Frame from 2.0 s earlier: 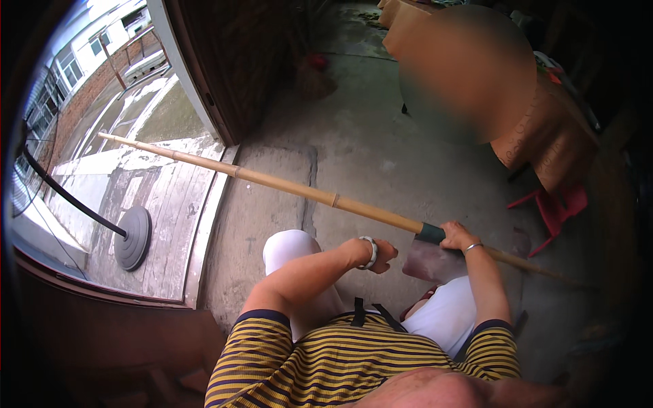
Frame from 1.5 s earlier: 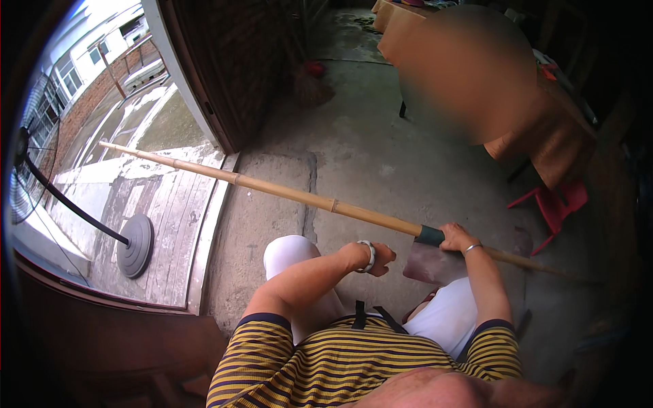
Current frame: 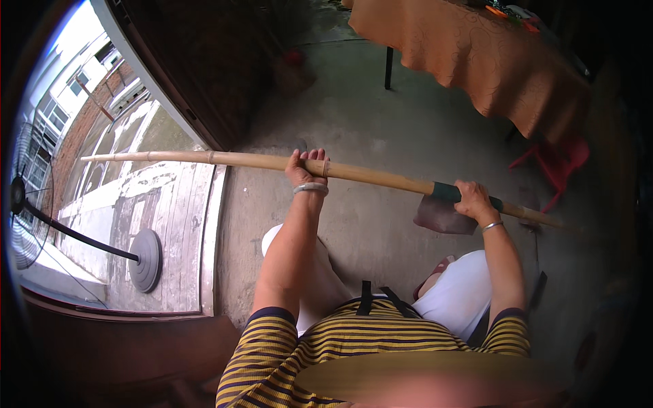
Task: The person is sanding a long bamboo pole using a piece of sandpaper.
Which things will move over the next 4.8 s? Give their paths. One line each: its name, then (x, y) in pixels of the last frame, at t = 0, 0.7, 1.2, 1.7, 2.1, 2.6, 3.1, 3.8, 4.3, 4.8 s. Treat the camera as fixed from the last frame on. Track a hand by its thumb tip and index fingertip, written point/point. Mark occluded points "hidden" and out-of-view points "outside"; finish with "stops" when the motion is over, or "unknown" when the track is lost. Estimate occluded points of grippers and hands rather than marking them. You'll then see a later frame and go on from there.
long bamboo pole: (388, 180) (335, 173) (386, 181) (401, 190) (396, 189) (396, 188) (392, 186) (399, 182) (397, 184) (403, 187)
green-backed sandpaper sheet: (451, 200) (386, 185) (437, 194) (469, 206) (482, 209) (481, 209) (482, 208) (486, 204) (481, 201) (470, 202)
left hand: (297, 147)/(307, 150) (289, 151)/(292, 158) (279, 152)/(282, 158) (263, 154)/(266, 160) (276, 158)/(280, 163) (278, 155)/(281, 163) (305, 159)/(305, 161) (326, 159)/(326, 161) (312, 157)/(313, 161) (281, 153)/(282, 161)
right hand: (462, 198)/(460, 186) (384, 184)/(385, 179) (433, 195)/(435, 187) (464, 207)/(467, 199) (481, 206)/(482, 199) (486, 210)/(486, 198) (487, 207)/(488, 197) (488, 202)/(490, 192) (486, 200)/(487, 190) (468, 201)/(470, 190)

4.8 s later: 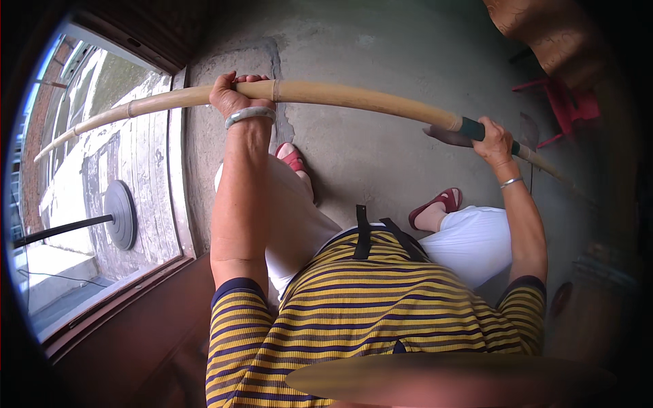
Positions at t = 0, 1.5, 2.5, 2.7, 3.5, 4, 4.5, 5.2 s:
long bamboo pole: (403, 107) (411, 111) (410, 113) (414, 115) (384, 108) (436, 111) (367, 95) (430, 114)
green-backed sandpaper sheet: (480, 134) (491, 137) (483, 135) (486, 140) (451, 124) (506, 146) (441, 116) (518, 152)
left hand: (234, 70)/(236, 79) (208, 78)/(210, 82) (202, 82)/(205, 87) (211, 79)/(213, 85) (218, 81)/(218, 85) (209, 74)/(219, 68) (226, 64)/(230, 70) (224, 70)/(225, 77)
right hand: (477, 131)/(481, 119) (482, 137)/(484, 129) (479, 138)/(480, 128) (482, 141)/(485, 129) (452, 129)/(449, 118) (511, 147)/(511, 136) (443, 116)/(443, 109) (508, 148)/(513, 139)

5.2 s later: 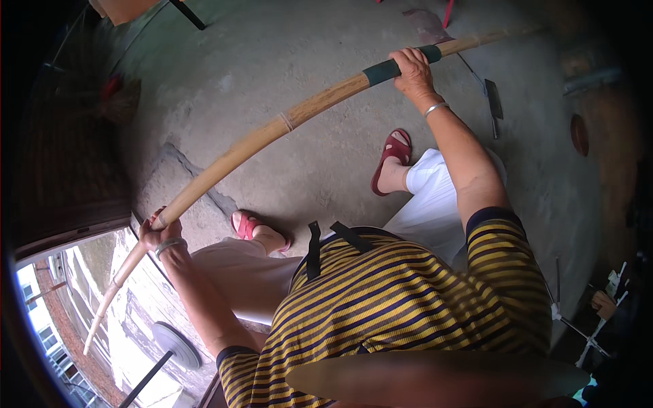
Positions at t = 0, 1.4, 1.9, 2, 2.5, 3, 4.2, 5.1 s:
long bamboo pole: (286, 121) (288, 120) (289, 122) (291, 120) (295, 118) (273, 133) (279, 135) (275, 141)
green-backed sandpaper sheet: (401, 65) (399, 76) (391, 82) (363, 98) (360, 97) (336, 111) (421, 71) (418, 77)
left hand: (145, 219)/(150, 221) (149, 219)/(153, 221) (148, 222)/(154, 222) (147, 223)/(153, 222) (151, 218)/(154, 219) (152, 218)/(157, 219) (144, 233)/(153, 233) (140, 243)/(149, 240)
right hand: (390, 71)/(384, 60) (384, 57)/(389, 60) (365, 56)/(376, 63) (335, 70)/(349, 75) (332, 77)/(341, 81) (312, 88)/(324, 92) (393, 50)/(401, 58) (391, 51)/(402, 58)

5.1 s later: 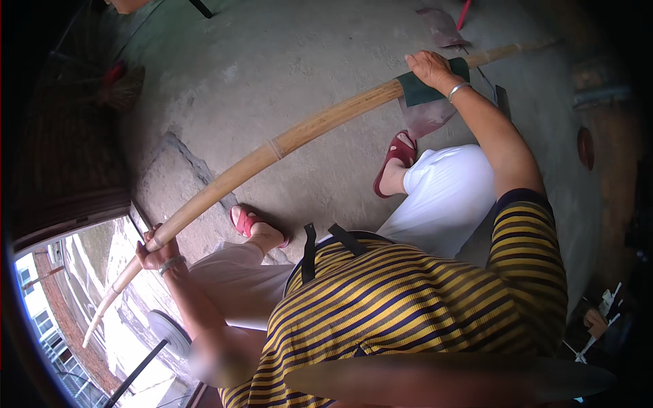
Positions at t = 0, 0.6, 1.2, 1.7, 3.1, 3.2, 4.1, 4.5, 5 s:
long bamboo pole: (276, 149) (270, 152) (276, 147) (276, 149) (273, 151) (271, 151) (276, 149) (244, 168) (253, 148)
green-backed sandpaper sheet: (431, 87) (386, 106) (421, 90) (426, 87) (398, 97) (393, 97) (443, 76) (319, 135) (329, 119)
left hand: (138, 242)/(146, 238) (135, 251)/(142, 244) (137, 243)/(145, 239) (137, 243)/(146, 239) (143, 235)/(149, 235) (142, 238)/(148, 239) (147, 231)/(151, 233) (142, 235)/(149, 236) (147, 215)/(153, 213)
right hand: (405, 57)/(415, 65) (357, 75)/(368, 80) (393, 57)/(398, 64) (397, 56)/(403, 64) (380, 63)/(385, 68) (369, 67)/(375, 71) (414, 48)/(419, 56) (276, 127)/(288, 133) (282, 112)/(300, 117)

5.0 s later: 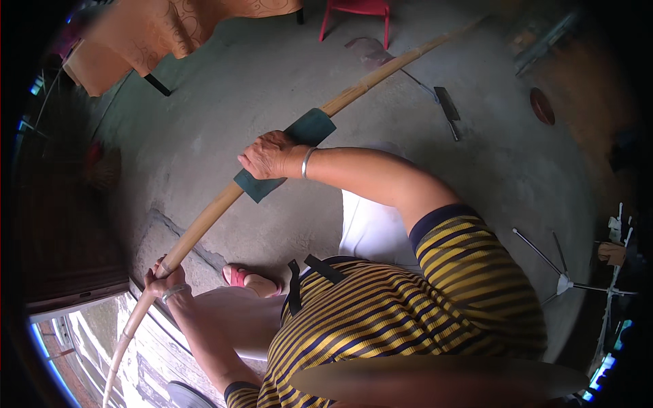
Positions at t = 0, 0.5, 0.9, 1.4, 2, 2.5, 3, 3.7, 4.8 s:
long bamboo pole: (230, 194) (234, 187) (232, 189) (231, 197) (254, 178) (247, 194) stops
green-backed sandpaper sheet: (284, 155) (290, 153) (283, 153) (279, 155) (361, 96) (357, 105) (331, 126) (360, 102) (362, 100)
left hand: (148, 268)/(153, 266) (150, 264)/(154, 264) (151, 253)/(158, 251) (166, 243)/(171, 242) (162, 256)/(167, 258) (163, 267)/(166, 271) (162, 265)/(166, 269) (165, 261)/(167, 263) (167, 259)/(168, 261)
right hand: (246, 157)/(261, 160) (250, 148)/(265, 152) (245, 147)/(255, 147) (241, 159)/(249, 157) (337, 83)/(342, 85) (330, 90)/(336, 93) (310, 108)/(313, 108) (334, 88)/(335, 89) (339, 87)/(340, 89)

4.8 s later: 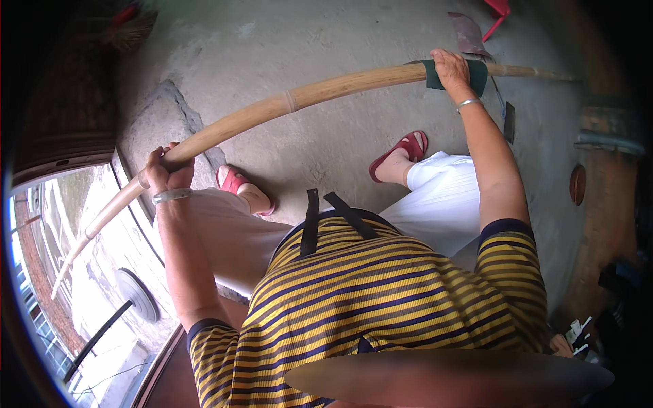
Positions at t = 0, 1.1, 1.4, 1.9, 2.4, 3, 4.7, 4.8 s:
long bamboo pole: (289, 101) (287, 97) (286, 95) (291, 88) (257, 112) stops
green-backed sandpaper sheet: (452, 75) (450, 71) (448, 68) (457, 70) (444, 74) (437, 79) (412, 75) (413, 73)
left hand: (161, 146)/(162, 148) (152, 153)/(154, 149) (150, 158)/(153, 149) (136, 166)/(143, 144) (122, 175)/(124, 170) (136, 163)/(141, 169) stops
right hand: (439, 50)/(436, 51) (446, 82)/(442, 53) (442, 79)/(442, 49) (458, 71)/(452, 55) (445, 83)/(436, 57) (453, 65)/(447, 53) (430, 94)/(429, 72) (429, 86)/(429, 66)

